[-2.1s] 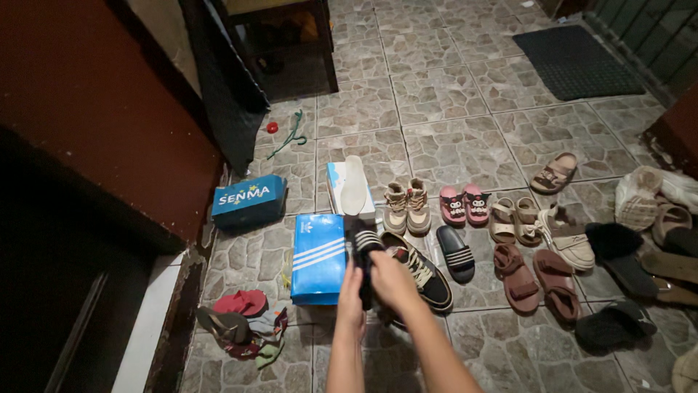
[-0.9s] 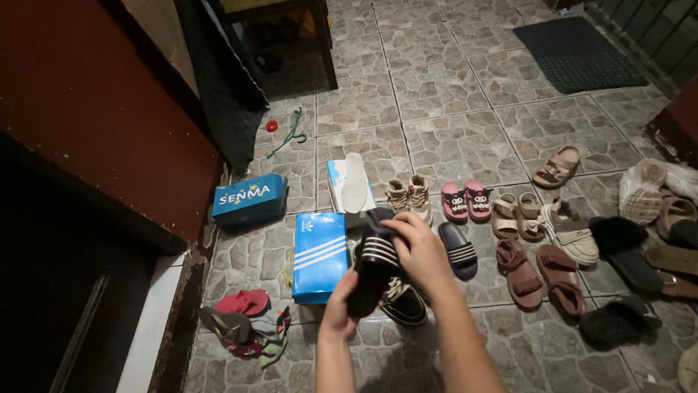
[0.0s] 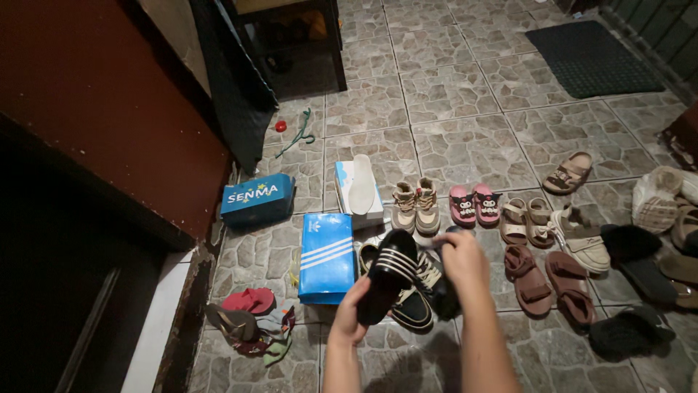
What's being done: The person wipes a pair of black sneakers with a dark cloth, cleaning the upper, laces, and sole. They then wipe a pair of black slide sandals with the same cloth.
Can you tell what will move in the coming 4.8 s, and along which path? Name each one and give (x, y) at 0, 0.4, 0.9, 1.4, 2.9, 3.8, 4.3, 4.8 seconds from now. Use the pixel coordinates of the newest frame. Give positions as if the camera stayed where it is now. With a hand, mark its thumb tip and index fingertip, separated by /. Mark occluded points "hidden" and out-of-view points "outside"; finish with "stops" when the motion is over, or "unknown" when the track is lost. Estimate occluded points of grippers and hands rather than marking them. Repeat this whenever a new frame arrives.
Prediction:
black slide sandal with white stripes: (387, 276) (388, 278) (387, 280) (382, 275) (363, 279) (318, 273) stops
dark cloth: (445, 278) (398, 244) (398, 239) (432, 268) (409, 293) (349, 312) (399, 304) (456, 292)
left hand: (366, 278)/(381, 273) (379, 283)/(388, 268) (376, 283)/(383, 267) (361, 283)/(375, 266) (325, 278)/(361, 277) (329, 289)/(307, 279) (371, 277)/(347, 259) (434, 294)/(417, 271)
right hand: (446, 244)/(435, 239) (408, 249)/(396, 241) (410, 249)/(398, 237) (434, 240)/(428, 225) (401, 257)/(395, 251) (348, 289)/(347, 279) (400, 274)/(397, 268) (455, 262)/(459, 258)

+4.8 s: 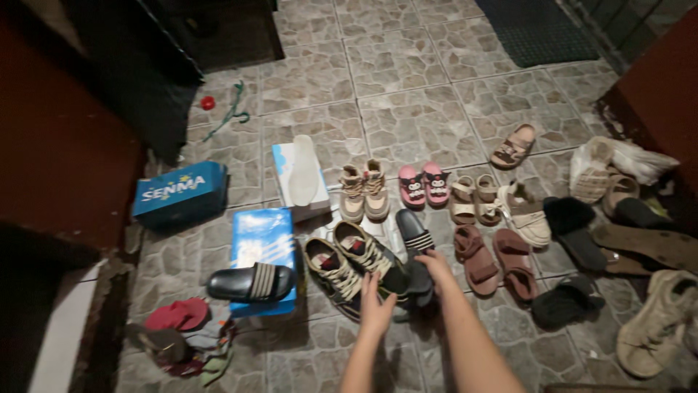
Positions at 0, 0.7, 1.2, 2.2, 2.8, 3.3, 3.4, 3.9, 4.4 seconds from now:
black slide sandal with white stripes: (416, 236) (419, 236) (356, 247) (300, 278) (293, 289) (296, 281) (299, 290) (288, 306) (289, 306)
dark cloth: (419, 286) (421, 276) (393, 297) (322, 314) (322, 311) (325, 308) (325, 300) (347, 288) (321, 305)
left hand: (395, 294)/(377, 270) (400, 294)/(386, 272) (335, 278)/(335, 266) (297, 287)/(323, 277) (295, 287)/(320, 279) (301, 290)/(303, 277) (302, 292)/(311, 277) (284, 302)/(309, 283) (287, 295)/(313, 284)
right hand: (416, 256)/(421, 249) (419, 248)/(410, 252) (391, 267)/(381, 265) (320, 304)/(314, 287) (316, 305)/(318, 294) (313, 301)/(320, 293) (321, 292)/(329, 285) (344, 267)/(351, 259) (314, 296)/(321, 287)

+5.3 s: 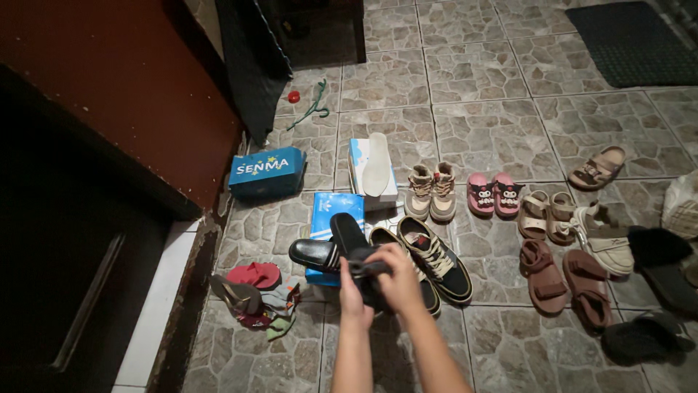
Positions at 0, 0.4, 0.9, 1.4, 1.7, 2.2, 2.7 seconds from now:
black slide sandal with white stripes: (354, 253) (360, 258) (370, 256) (361, 258) (369, 260) (361, 257) (385, 266)
dark cloth: (372, 275) (414, 272) (391, 274) (408, 261) (398, 271) (400, 294) (396, 231)
left hand: (341, 263)/(365, 255) (340, 262)/(366, 248) (351, 258)/(375, 251) (340, 257)/(369, 246) (348, 260)/(371, 254) (339, 257)/(365, 249) (365, 257)/(384, 254)
right hand: (383, 274)/(371, 261) (407, 253)/(410, 244) (395, 271)/(386, 260) (400, 254)/(401, 240) (394, 256)/(392, 244) (391, 267)/(398, 265) (403, 239)/(401, 219)

